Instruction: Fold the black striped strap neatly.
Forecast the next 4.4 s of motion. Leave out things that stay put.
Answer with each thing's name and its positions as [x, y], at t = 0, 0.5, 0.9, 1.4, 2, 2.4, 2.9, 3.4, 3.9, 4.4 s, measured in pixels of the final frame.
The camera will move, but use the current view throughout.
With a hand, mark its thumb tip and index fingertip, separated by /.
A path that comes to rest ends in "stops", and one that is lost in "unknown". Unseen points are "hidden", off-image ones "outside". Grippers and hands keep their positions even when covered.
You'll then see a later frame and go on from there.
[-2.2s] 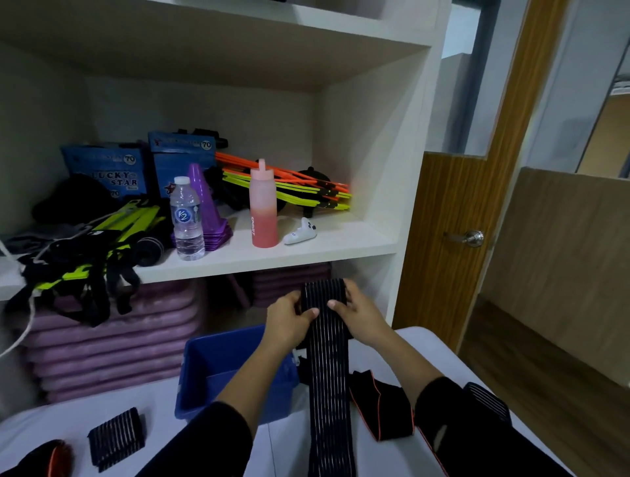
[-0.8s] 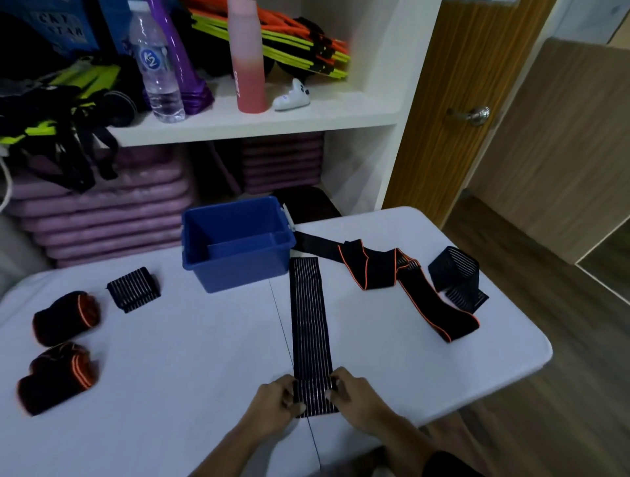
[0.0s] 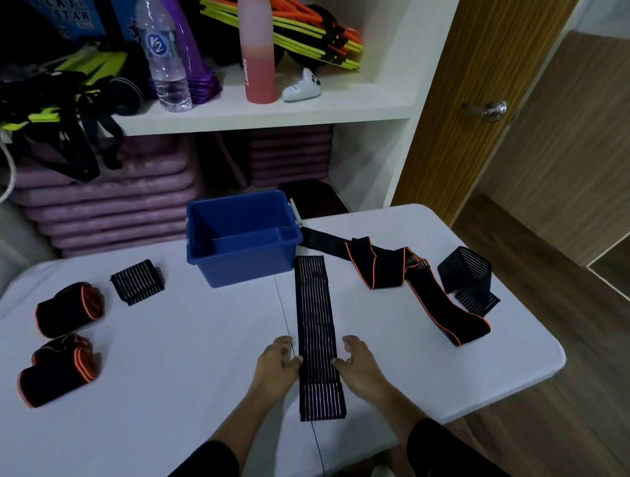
left hand: [301, 355]/[295, 338] [296, 326]/[292, 310] [307, 302]/[299, 282] [312, 294]/[304, 274] [314, 404]/[316, 383] [318, 412]/[316, 394] [314, 381]/[309, 359] [320, 386]/[316, 380] [318, 377]/[319, 349] [314, 346]/[306, 358]
right hand: [333, 357]/[342, 337] [331, 331]/[334, 316] [319, 303]/[324, 285] [321, 293]/[326, 276] [331, 430]/[322, 389] [335, 414]/[332, 395] [332, 379]/[336, 362] [330, 388]/[327, 374] [325, 385]/[329, 355] [329, 345]/[335, 355]

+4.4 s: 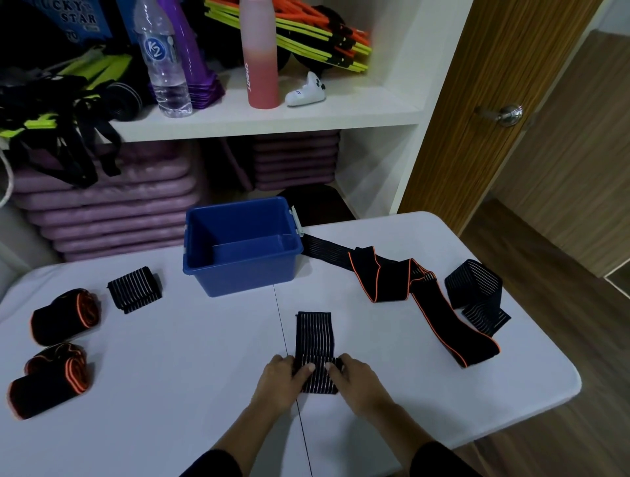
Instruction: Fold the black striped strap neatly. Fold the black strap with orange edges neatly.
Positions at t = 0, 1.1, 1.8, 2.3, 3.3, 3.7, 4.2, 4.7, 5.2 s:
black striped strap: [316, 354] [303, 352] [223, 337] [146, 332] stops
black strap with orange edges: [419, 281] [419, 281] [419, 281] [419, 281] [419, 281] [419, 281] [403, 296] [396, 305] [418, 318]
left hand: [311, 364]/[302, 376] [296, 357]/[282, 332] [213, 341]/[202, 317] [132, 341]/[121, 325] [283, 348]/[290, 338] [415, 339]/[421, 335] [416, 284]/[410, 270] [418, 267]/[416, 249] [415, 271]/[417, 267]
right hand: [326, 364]/[333, 373] [311, 350]/[313, 340] [232, 334]/[239, 318] [159, 329]/[160, 316] [336, 332]/[335, 326] [456, 325]/[454, 317] [454, 286]/[450, 274] [438, 277]/[433, 280] [454, 265]/[444, 262]

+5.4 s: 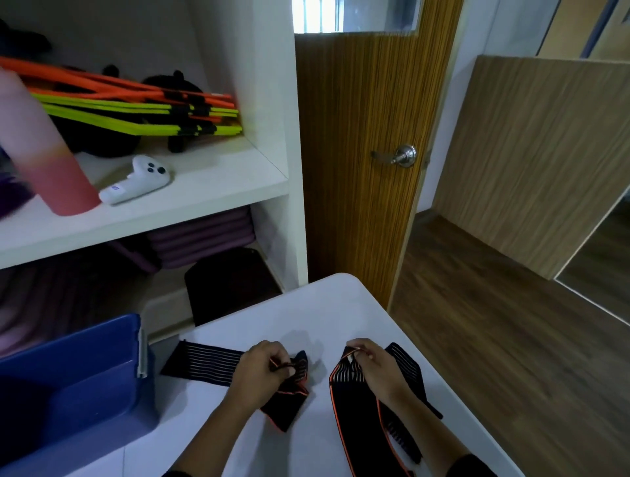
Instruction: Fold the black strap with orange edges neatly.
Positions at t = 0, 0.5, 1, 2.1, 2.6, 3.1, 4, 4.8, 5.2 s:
black strap with orange edges: [349, 398] [344, 342] [293, 304] [283, 320] [267, 339] [223, 369] outside outside outside
left hand: [294, 371]/[289, 369] [260, 304]/[275, 290] [274, 270]/[268, 254] [226, 240]/[218, 244] [197, 273]/[197, 261] [167, 346]/[179, 333] outside [181, 416]/[189, 413] [178, 428]/[188, 407]
right hand: [358, 354]/[347, 347] [345, 275]/[335, 263] [291, 229]/[280, 213] [247, 236]/[244, 214] [216, 269]/[206, 241] [194, 300]/[184, 298] outside/[87, 471] [233, 412]/[221, 381] [231, 423]/[244, 382]

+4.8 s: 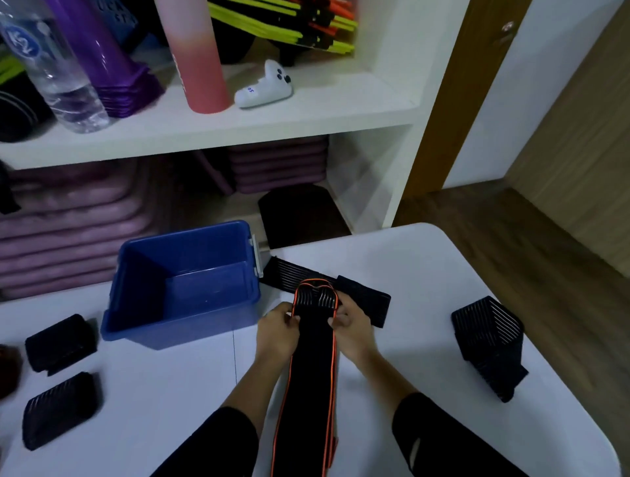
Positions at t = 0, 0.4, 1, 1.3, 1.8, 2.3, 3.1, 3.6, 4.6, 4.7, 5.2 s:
black strap with orange edges: [308, 388] [306, 377] [308, 389] [306, 389] [307, 394] [301, 403] [296, 415] [298, 406] [302, 379] [302, 379] [301, 396]
left hand: [293, 317]/[298, 316] [284, 327]/[289, 312] [295, 393]/[286, 370] [291, 389]/[288, 366] [284, 449]/[293, 414] [289, 460]/[287, 420] outside/[293, 473] [277, 380]/[275, 357] [291, 300]/[289, 310] [293, 300]/[289, 312] [281, 379]/[292, 373]
right hand: [336, 324]/[328, 296] [326, 333]/[335, 304] [320, 395]/[331, 365] [316, 405]/[341, 367] [318, 429]/[323, 380] [318, 476]/[322, 413] outside/[301, 461] [338, 386]/[343, 363] [320, 305]/[327, 317] [320, 305]/[325, 314] [322, 383]/[316, 373]

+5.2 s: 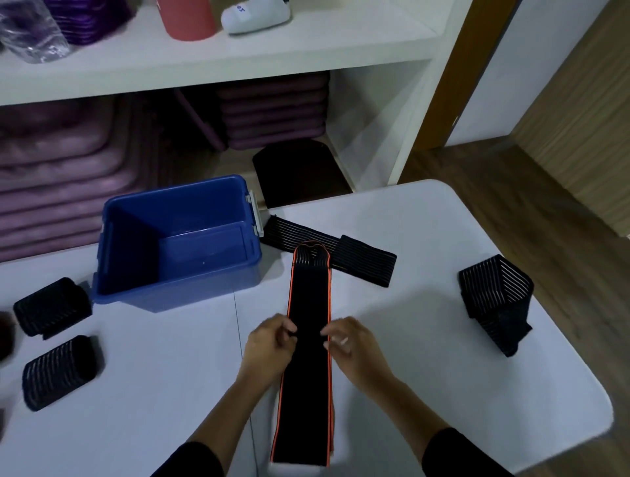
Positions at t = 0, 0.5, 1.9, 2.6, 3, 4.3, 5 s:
black strap with orange edges: [306, 356] [307, 361] [312, 364] [317, 364] [317, 349] [316, 348] [321, 361]
left hand: [286, 340]/[297, 334] [302, 457]/[303, 419] [297, 386]/[300, 374] [318, 442]/[315, 393] [310, 382]/[307, 378] [306, 366]/[304, 349] [312, 396]/[309, 350]
right hand: [328, 343]/[322, 334] [329, 467]/[316, 415] [323, 400]/[319, 392] [330, 436]/[329, 400] [326, 387]/[324, 372] [322, 363]/[326, 349] [324, 397]/[324, 349]

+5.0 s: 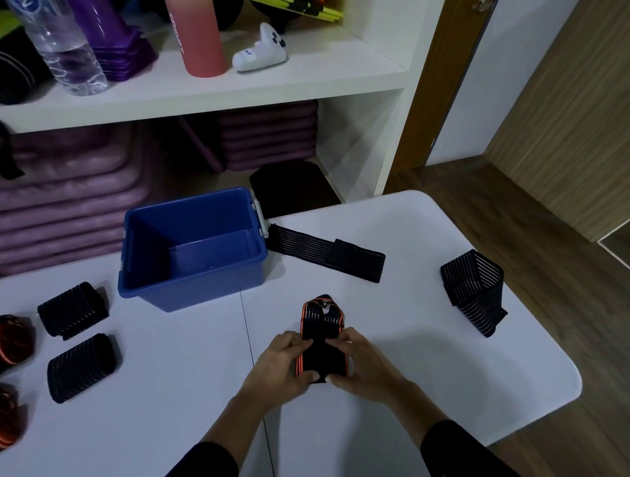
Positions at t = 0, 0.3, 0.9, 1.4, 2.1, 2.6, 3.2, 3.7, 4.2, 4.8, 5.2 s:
black strap with orange edges: [323, 344] [322, 341] [324, 333] [293, 334] [37, 460] outside outside outside outside outside outside
left hand: [317, 374]/[312, 336] [315, 365]/[310, 332] [312, 330]/[303, 324] [281, 345]/[278, 327] outside/[18, 459] outside outside outside outside outside outside
right hand: [327, 375]/[325, 335] [335, 379]/[331, 341] [326, 342]/[331, 308] [298, 332]/[294, 311] [55, 449]/[45, 420] outside outside outside outside outside outside

